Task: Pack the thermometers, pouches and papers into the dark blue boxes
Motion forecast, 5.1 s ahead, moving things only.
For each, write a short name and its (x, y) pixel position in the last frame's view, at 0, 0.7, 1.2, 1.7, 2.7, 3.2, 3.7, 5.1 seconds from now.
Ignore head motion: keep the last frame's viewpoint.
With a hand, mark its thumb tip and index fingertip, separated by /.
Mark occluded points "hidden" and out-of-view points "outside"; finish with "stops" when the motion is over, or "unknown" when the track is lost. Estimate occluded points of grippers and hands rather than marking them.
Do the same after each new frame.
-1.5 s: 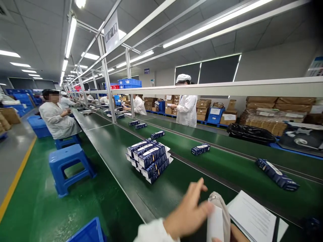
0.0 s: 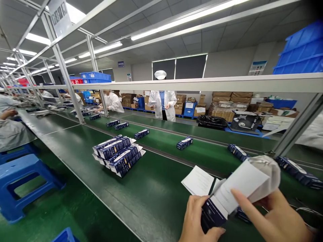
filled gray drawstring pouch: (263, 176) (212, 196) (207, 203) (216, 201) hidden hidden hidden hidden
dark blue thermometer box: (213, 214) (207, 207) (212, 213) (229, 210) (229, 208) (234, 211) (235, 209) (258, 157)
left hand: (221, 235)/(210, 198) (216, 218)/(210, 188) (209, 215)/(203, 189) (219, 212)/(208, 185) (219, 199)/(218, 187) (222, 205)/(231, 202) (225, 214)/(227, 209) (198, 173)/(204, 174)
right hand: (231, 192)/(241, 187) (212, 196)/(209, 193) (252, 203)/(243, 199) outside (233, 204)/(226, 193) (230, 210)/(227, 198) (237, 218)/(232, 205) (253, 158)/(251, 156)

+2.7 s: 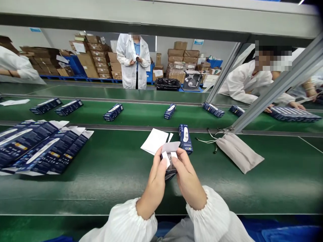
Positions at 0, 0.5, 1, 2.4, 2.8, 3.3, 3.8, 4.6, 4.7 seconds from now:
dark blue thermometer box: (170, 163) (173, 166) (173, 164) (196, 109) (225, 111) stops
stack of white instruction leaflets: (154, 141) (154, 141) (154, 141) (154, 142) (141, 160) (144, 154) (149, 142) (152, 149) (152, 149)
white instruction leaflet with thermometer drawing: hidden hidden hidden hidden hidden hidden hidden (155, 138) (149, 141)
left hand: (164, 158)/(165, 146) (166, 161)/(173, 156) (168, 168)/(170, 163) (153, 138)/(159, 136) (135, 152)/(131, 154) (139, 157)/(135, 147) (152, 146)/(150, 141) (157, 138)/(156, 134) (156, 137)/(154, 135)
right hand: (175, 157)/(171, 149) (172, 163)/(170, 154) (176, 167)/(173, 159) (192, 112)/(192, 110) (167, 166)/(163, 165) (151, 164)/(148, 160) (168, 164)/(166, 155) (178, 158)/(172, 154) (191, 152)/(186, 148)

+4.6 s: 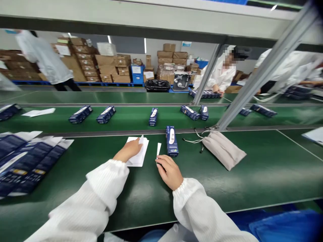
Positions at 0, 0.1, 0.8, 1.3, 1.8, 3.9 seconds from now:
white instruction leaflet with thermometer drawing: (140, 144) (133, 148) (121, 136) (133, 145) (136, 154) (139, 155)
left hand: (141, 144)/(140, 139) (140, 143)/(139, 140) (113, 132)/(115, 129) (125, 140)/(132, 138) (128, 143)/(134, 141) (132, 147)/(129, 138)
right hand: (160, 164)/(155, 160) (174, 156)/(168, 152) (192, 147)/(192, 139) (184, 140)/(184, 137) stops

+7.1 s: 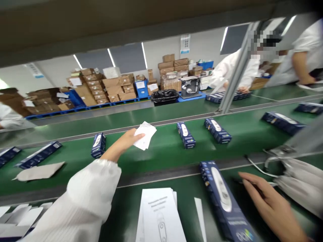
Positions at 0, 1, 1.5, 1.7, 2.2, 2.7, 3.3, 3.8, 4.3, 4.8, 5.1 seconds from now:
white instruction leaflet with thermometer drawing: (161, 218) (161, 218) (168, 224) (171, 224) outside outside (112, 236) (109, 234) outside outside outside
stack of small stamped slips: (145, 135) (248, 232) (242, 228) (242, 224) (242, 229) stops
small slip with red stamp: hidden hidden hidden hidden (252, 237) outside outside outside outside hidden hidden
filled gray drawstring pouch: (40, 172) (40, 172) (40, 172) (40, 172) (40, 172) (40, 172) (40, 172) (120, 153) (145, 147) (173, 172) (170, 193)
left hand: (146, 134)/(143, 136) outside/(194, 234) outside/(156, 211) (169, 241)/(151, 203) outside outside outside/(102, 230) (75, 240)/(91, 221) outside unknown

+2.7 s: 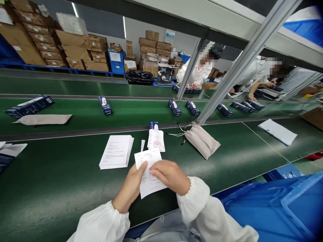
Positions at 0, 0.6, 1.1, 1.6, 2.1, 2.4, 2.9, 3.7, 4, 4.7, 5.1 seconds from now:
white instruction leaflet with thermometer drawing: (150, 175) (77, 159) (74, 160) (56, 158) (106, 183) (98, 184) (106, 191) (83, 189) (90, 177) (131, 135) (113, 155)
small slip with red stamp: (151, 168) (72, 159) (59, 159) (32, 164) (88, 187) (84, 191) hidden hidden hidden hidden hidden
filled gray drawstring pouch: (44, 120) (44, 120) (45, 126) (47, 122) (56, 160) (64, 184) (59, 188) (29, 193) (44, 177) (95, 121) (79, 165)
dark blue thermometer box: hidden hidden hidden hidden hidden hidden hidden outside outside (86, 185) (81, 193)
left hand: (148, 161)/(149, 157) (65, 155)/(70, 151) (48, 153)/(59, 148) (20, 157)/(27, 146) (73, 171)/(92, 162) (76, 168)/(88, 160) (77, 174)/(87, 156) outside/(15, 163) outside (111, 181)/(100, 159) (113, 174)/(103, 159)
right hand: (154, 166)/(153, 169) (124, 128)/(124, 129) (61, 125)/(62, 122) (78, 118)/(63, 119) (91, 152)/(91, 145) (84, 174)/(87, 156) (94, 180)/(95, 165) (58, 196)/(70, 185) (67, 185)/(81, 172) (116, 138)/(125, 128) (106, 171)/(110, 150)

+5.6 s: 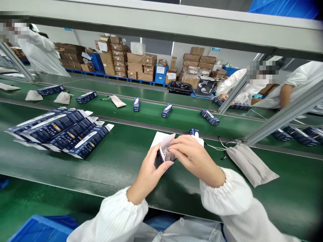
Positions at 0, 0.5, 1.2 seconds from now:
dark blue thermometer box: (164, 157) (171, 153) (170, 155)
left hand: (170, 161)/(165, 143) (169, 154)/(168, 142) (166, 162)/(170, 159)
right hand: (173, 150)/(169, 152) (173, 152)/(169, 145) (176, 162)/(173, 158)

